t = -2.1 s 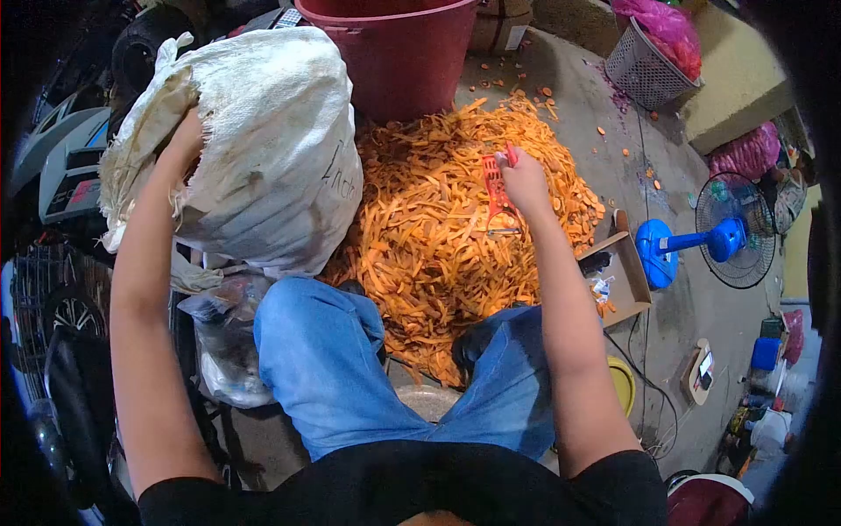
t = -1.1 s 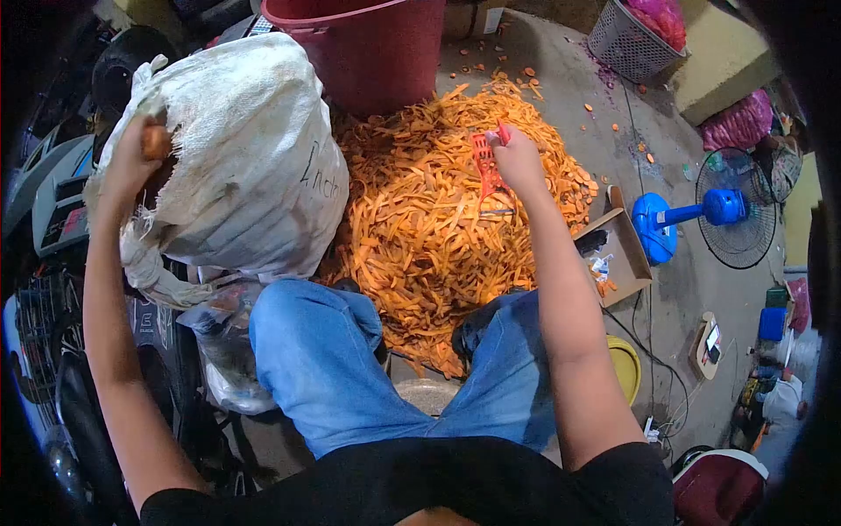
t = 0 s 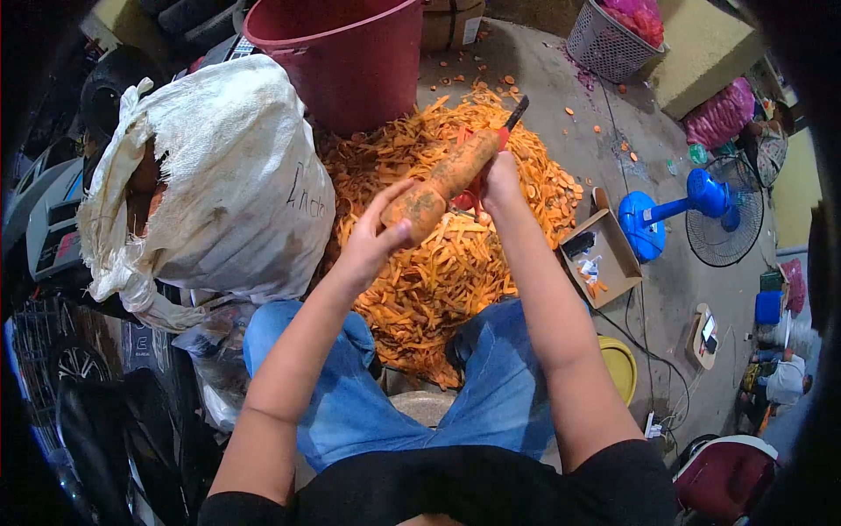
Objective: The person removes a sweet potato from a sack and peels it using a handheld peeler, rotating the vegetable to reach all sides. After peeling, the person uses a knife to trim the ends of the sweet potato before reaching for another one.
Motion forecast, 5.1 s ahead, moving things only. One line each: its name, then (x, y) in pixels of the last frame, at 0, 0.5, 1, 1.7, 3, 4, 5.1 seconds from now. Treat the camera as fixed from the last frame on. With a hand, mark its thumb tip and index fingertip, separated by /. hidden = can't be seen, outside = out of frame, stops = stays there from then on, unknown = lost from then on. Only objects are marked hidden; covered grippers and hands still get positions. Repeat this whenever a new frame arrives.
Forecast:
long orange sweet potato: (440, 188) (431, 200) (402, 201) (414, 212) (431, 231) (440, 246) (421, 243)
orange-red plastic peeler: (470, 195) (462, 199) (483, 175) (435, 189) (500, 155) (503, 154) (448, 172)
red-handled knife: (509, 126) (481, 130) (526, 128) (482, 141) (548, 135) (552, 132) (483, 145)
left hand: (411, 222)/(411, 186) (420, 241)/(420, 229) (402, 225)/(419, 214) (402, 202)/(426, 210) (417, 221)/(436, 239) (430, 236)/(446, 251) (411, 227)/(427, 241)
right hand: (482, 136)/(465, 140) (455, 144)/(450, 150) (500, 126)/(491, 138) (452, 149)/(450, 167) (526, 133)/(521, 145) (531, 129)/(525, 141) (474, 140)/(474, 145)

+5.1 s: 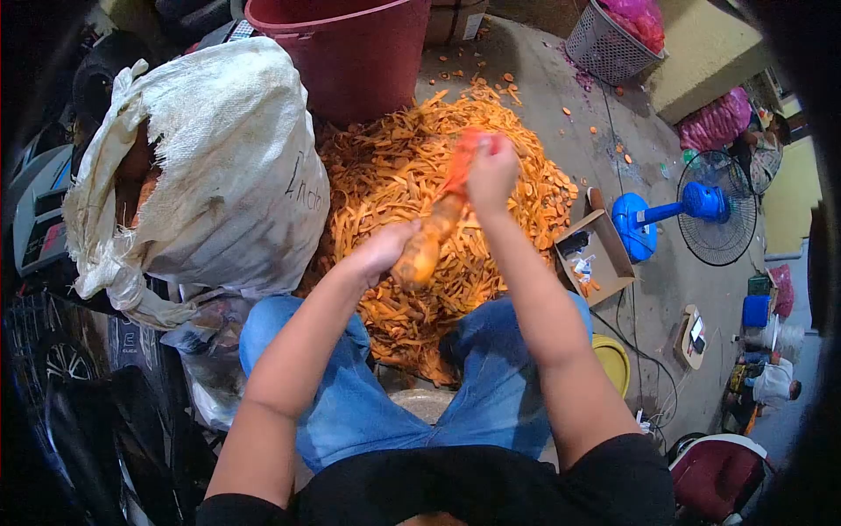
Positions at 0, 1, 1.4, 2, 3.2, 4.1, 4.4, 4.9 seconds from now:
long orange sweet potato: (430, 239) (416, 243) (452, 252) (420, 246) (415, 249) (435, 232) (420, 242) (414, 244)
orange-red plastic peeler: (459, 167) (417, 209) (511, 150) (424, 203) (412, 212) (510, 150) (436, 184) (424, 206)
red-handled knife: (495, 142) (450, 165) (558, 138) (466, 151) (447, 162) (564, 130) (476, 153) (461, 163)
left hand: (420, 222)/(435, 237) (409, 201)/(430, 210) (444, 236)/(466, 250) (415, 205)/(437, 217) (414, 205)/(433, 211) (423, 219)/(442, 236) (416, 212)/(434, 224) (412, 203)/(431, 211)
right hand: (488, 137)/(487, 141) (434, 163)/(435, 166) (544, 128)/(536, 136) (445, 155)/(446, 162) (438, 163)/(437, 166) (539, 126)/(529, 133) (467, 146)/(465, 152) (445, 163)/(446, 167)

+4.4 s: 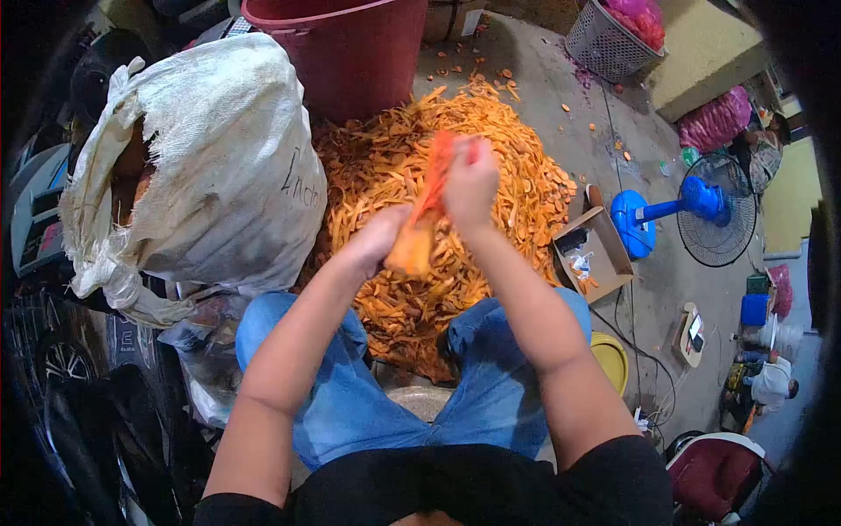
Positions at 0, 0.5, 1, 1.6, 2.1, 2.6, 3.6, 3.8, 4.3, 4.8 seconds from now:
long orange sweet potato: (417, 238) (410, 241) (412, 247) (416, 248) (430, 231) (437, 230) (420, 238) (442, 235) (435, 232) (413, 237)
orange-red plastic peeler: (432, 180) (420, 202) (413, 209) (414, 212) (471, 164) (516, 147) (427, 189) (528, 143) (475, 158) (419, 199)
red-handled knife: (473, 149) (458, 158) (450, 163) (447, 169) (531, 131) (567, 132) (462, 154) (570, 137) (519, 135) (463, 155)
left hand: (413, 208)/(431, 220) (408, 199)/(428, 207) (407, 197)/(430, 204) (415, 205)/(437, 209) (422, 213)/(438, 220) (422, 212)/(440, 220) (412, 201)/(430, 206) (427, 220)/(445, 223) (418, 215)/(438, 223) (404, 200)/(422, 202)
right hand: (464, 142)/(462, 148) (442, 158)/(443, 163) (435, 164)/(434, 169) (442, 164)/(441, 167) (502, 130)/(495, 138) (546, 127)/(540, 136) (449, 154)/(454, 150) (555, 127)/(548, 134) (510, 126)/(509, 133) (452, 153)/(448, 161)

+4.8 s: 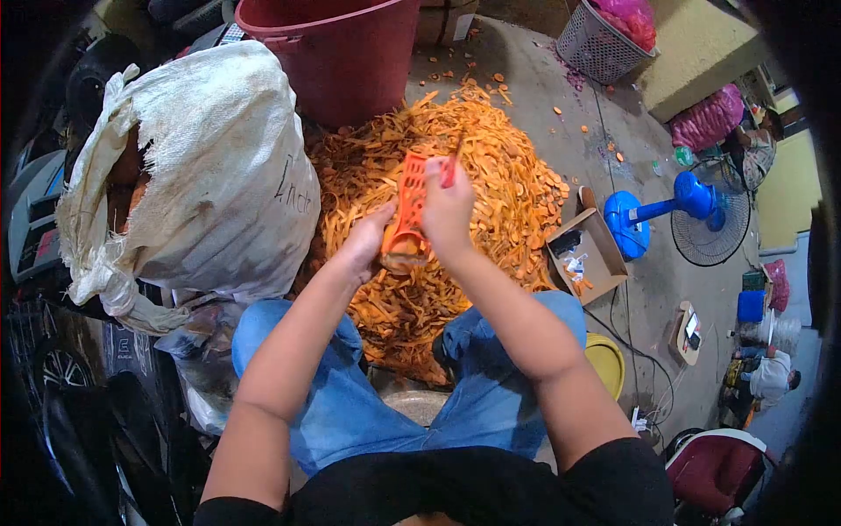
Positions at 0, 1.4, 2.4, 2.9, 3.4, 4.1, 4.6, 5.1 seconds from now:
long orange sweet potato: (405, 242) (426, 239) (414, 243) (412, 223) (437, 244) (419, 224) (421, 222) (425, 236)
orange-red plastic peeler: (410, 205) (500, 154) (436, 177) (474, 155) (531, 149) (457, 170) (477, 159) (518, 149)
red-handled knife: (453, 160) (542, 145) (478, 148) (536, 130) (580, 142) (513, 136) (531, 135) (570, 138)
left hand: (395, 206)/(414, 207) (403, 221)/(422, 221) (403, 211)/(424, 217) (397, 214)/(419, 223) (421, 228)/(439, 245) (407, 214)/(430, 230) (406, 215)/(426, 227) (407, 224)/(428, 238)
right hand: (442, 158)/(438, 167) (532, 136)/(524, 144) (466, 141)/(463, 146) (510, 128)/(500, 134) (554, 129)/(546, 135) (485, 135)/(483, 143) (511, 129)/(500, 136) (546, 133)/(538, 139)

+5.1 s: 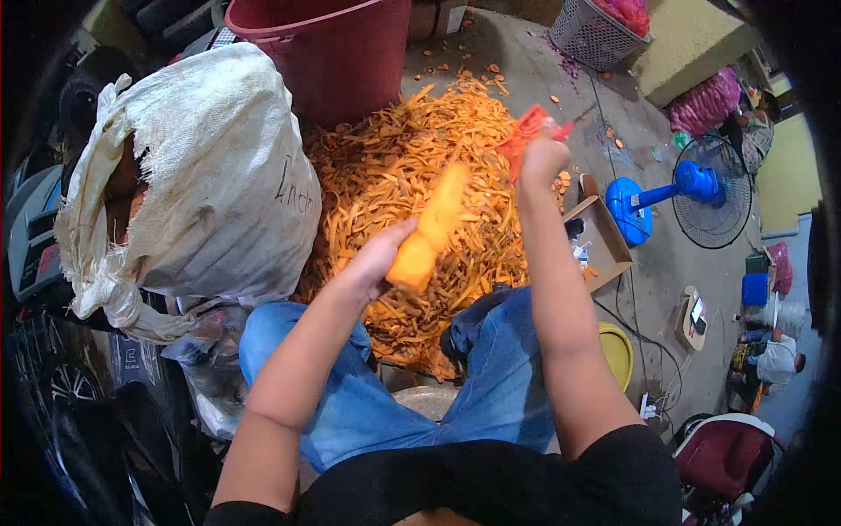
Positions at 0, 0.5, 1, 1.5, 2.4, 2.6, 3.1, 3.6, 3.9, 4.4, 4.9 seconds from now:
long orange sweet potato: (430, 230) (434, 233) (418, 213) (403, 202) (414, 232) (434, 236) (442, 239) (412, 209) (419, 202) (415, 231) (423, 217)
orange-red plastic peeler: (519, 139) (526, 141) (481, 153) (470, 166) (423, 194) (451, 165) (527, 139) (456, 158) (466, 155) (432, 178) (499, 140)
red-handled knife: (570, 126) (576, 134) (540, 120) (514, 118) (470, 138) (497, 131) (570, 134) (508, 119) (522, 120) (479, 135) (553, 120)
left hand: (411, 219)/(433, 232) (415, 223)/(440, 237) (410, 205)/(424, 211) (385, 186)/(411, 196) (404, 197)/(430, 206) (420, 213)/(442, 224) (426, 226)/(448, 239) (428, 236)/(424, 212) (402, 196)/(427, 205) (404, 200)/(430, 211) (410, 209)/(429, 217)
right hand: (547, 122)/(538, 128) (553, 124)/(541, 134) (513, 115)/(504, 121) (488, 117)/(483, 126) (445, 144)/(442, 156) (480, 125)/(477, 134) (560, 122)/(551, 132) (484, 122)/(478, 136) (491, 119)/(481, 132) (459, 136)/(454, 147) (530, 118)/(522, 129)

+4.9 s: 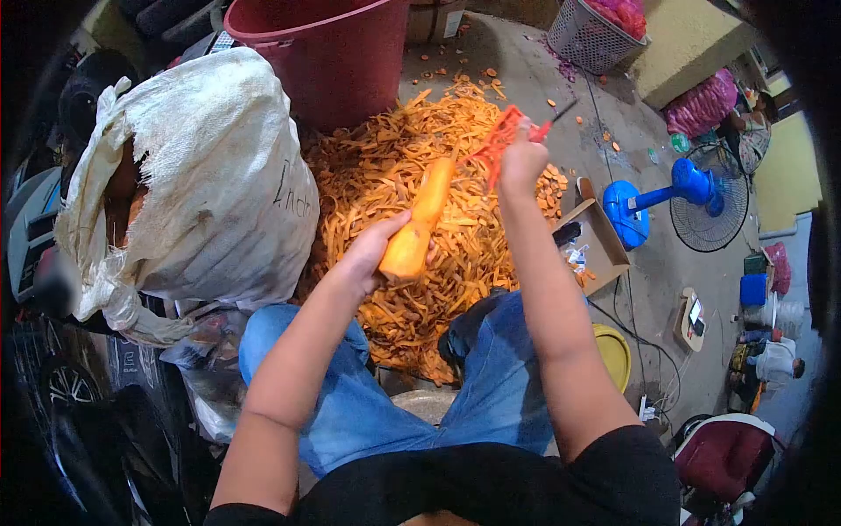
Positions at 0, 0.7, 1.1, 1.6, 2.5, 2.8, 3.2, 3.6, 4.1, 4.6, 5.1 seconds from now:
long orange sweet potato: (420, 221) (439, 244) (403, 219) (439, 239) (430, 234) (412, 219) (419, 239) (418, 230) (395, 207) (394, 224) (430, 234)
orange-red plastic peeler: (495, 145) (517, 149) (426, 183) (512, 149) (498, 147) (469, 154) (443, 174) (515, 145) (455, 160) (414, 196) (513, 142)
red-handled knife: (549, 124) (559, 139) (476, 131) (557, 138) (540, 134) (525, 121) (486, 145) (565, 135) (504, 125) (466, 143) (569, 130)
left hand: (407, 213)/(426, 222) (422, 233)/(442, 235) (397, 204)/(419, 211) (422, 231)/(441, 232) (421, 217)/(435, 225) (405, 211)/(416, 221) (404, 212)/(426, 227) (409, 222)/(428, 237) (382, 198)/(403, 212) (390, 195)/(415, 208) (412, 218)/(432, 237)
right hand: (527, 122)/(518, 133) (547, 128)/(538, 143) (451, 138)/(447, 149) (544, 131)/(541, 139) (529, 123)/(526, 133) (499, 120)/(490, 133) (471, 136)/(469, 145) (545, 125)/(534, 133) (481, 123)/(479, 138) (438, 150)/(432, 166) (549, 124)/(538, 130)

